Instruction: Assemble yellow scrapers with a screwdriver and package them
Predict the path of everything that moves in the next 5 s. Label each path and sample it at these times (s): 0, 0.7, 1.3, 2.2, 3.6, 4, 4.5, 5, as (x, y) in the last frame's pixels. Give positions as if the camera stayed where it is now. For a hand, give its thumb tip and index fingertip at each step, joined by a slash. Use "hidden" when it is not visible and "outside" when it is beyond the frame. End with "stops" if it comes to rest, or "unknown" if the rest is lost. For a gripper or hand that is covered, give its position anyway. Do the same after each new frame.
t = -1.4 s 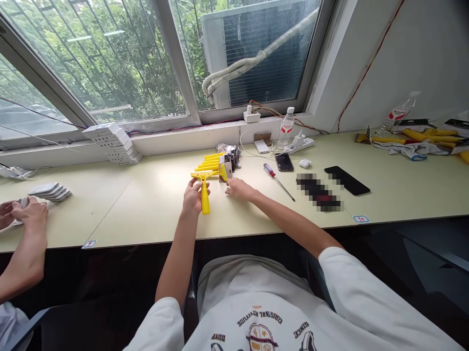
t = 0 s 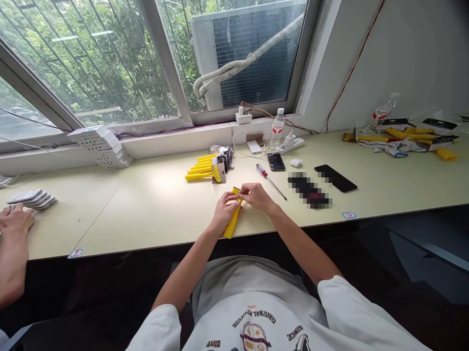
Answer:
screwdriver with red and clear handle: (270, 180) (270, 180) (270, 180) (270, 180) (260, 173) (270, 171) (270, 175) (265, 176)
right hand: (238, 196)/(240, 197) (240, 195)/(240, 197) (239, 194)/(240, 196) (239, 193)/(240, 194) (256, 179)/(257, 173) (268, 161)/(264, 164) (274, 161)/(275, 164) (266, 169)/(270, 171)

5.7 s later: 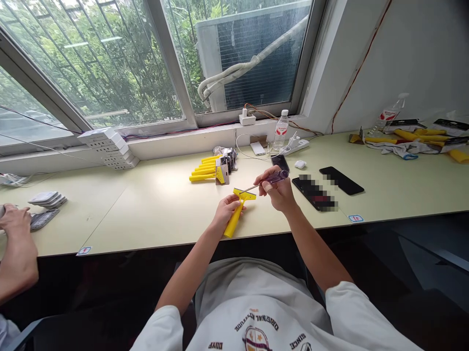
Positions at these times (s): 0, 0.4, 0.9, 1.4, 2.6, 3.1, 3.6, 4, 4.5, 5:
right hand: (262, 181)/(264, 179) (263, 180)/(272, 162) (275, 176)/(273, 161) (279, 173)/(275, 157) (275, 176)/(281, 171) (282, 177)/(274, 169) (279, 176)/(278, 174) (276, 177)/(277, 172) (276, 178)/(276, 172) (275, 181)/(276, 175)

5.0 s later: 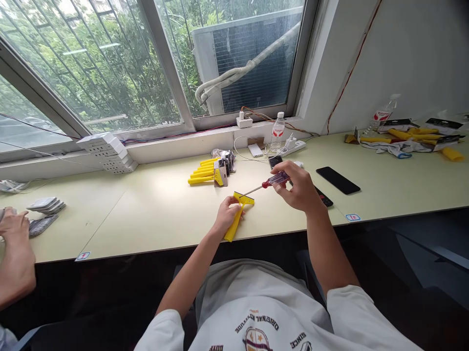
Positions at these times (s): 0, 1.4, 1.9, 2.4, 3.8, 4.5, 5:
right hand: (271, 182)/(273, 177) (266, 180)/(270, 173) (266, 180)/(269, 169) (270, 184)/(268, 170) (266, 183)/(270, 172) (263, 182)/(268, 172) (265, 181)/(265, 170)

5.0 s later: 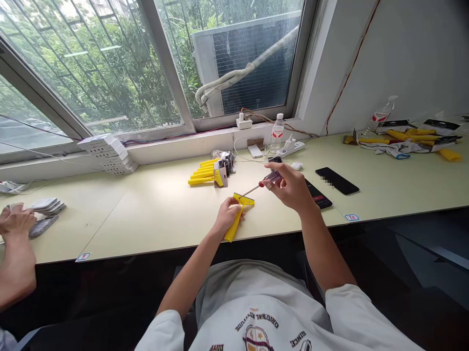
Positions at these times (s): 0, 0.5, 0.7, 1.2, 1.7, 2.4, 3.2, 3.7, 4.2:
screwdriver with red and clear handle: (262, 184) (263, 185) (262, 185) (264, 182) (263, 182) (263, 183) (256, 183) (258, 192) (254, 190)
right hand: (264, 182)/(265, 170) (271, 185)/(261, 172) (266, 184)/(263, 173) (263, 181)/(270, 174) (267, 180)/(270, 174) (262, 179)/(273, 174) (252, 183)/(255, 188) (254, 188)/(259, 189) (253, 153)/(253, 150)

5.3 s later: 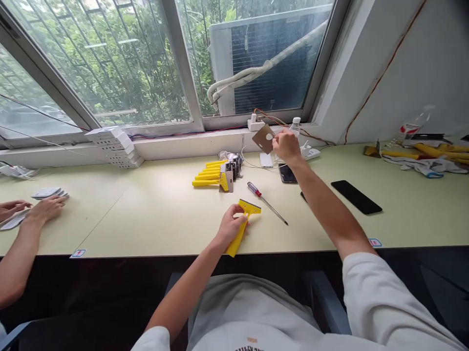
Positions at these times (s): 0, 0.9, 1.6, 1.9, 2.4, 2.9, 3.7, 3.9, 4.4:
yellow scraper: (242, 225) (219, 200) (241, 225) (233, 217) (189, 187) (211, 189) (210, 191) stops
cardboard packaging sleeve: (265, 138) (237, 228) (244, 212) (241, 203) (196, 182) (229, 187) (229, 190) stops
left hand: (249, 216)/(246, 210) (219, 204)/(205, 193) (225, 207)/(234, 192) (240, 206)/(242, 204) (194, 182)/(192, 187) (224, 183)/(223, 181) (231, 193)/(231, 182) (232, 194)/(231, 183) (229, 190)/(229, 181)
right hand: (276, 139)/(274, 142) (246, 205)/(245, 203) (250, 199)/(255, 194) (251, 195)/(256, 192) (264, 204)/(266, 199) (267, 191)/(266, 185) (233, 205)/(230, 190) (236, 206)/(231, 192) (244, 195)/(240, 192)

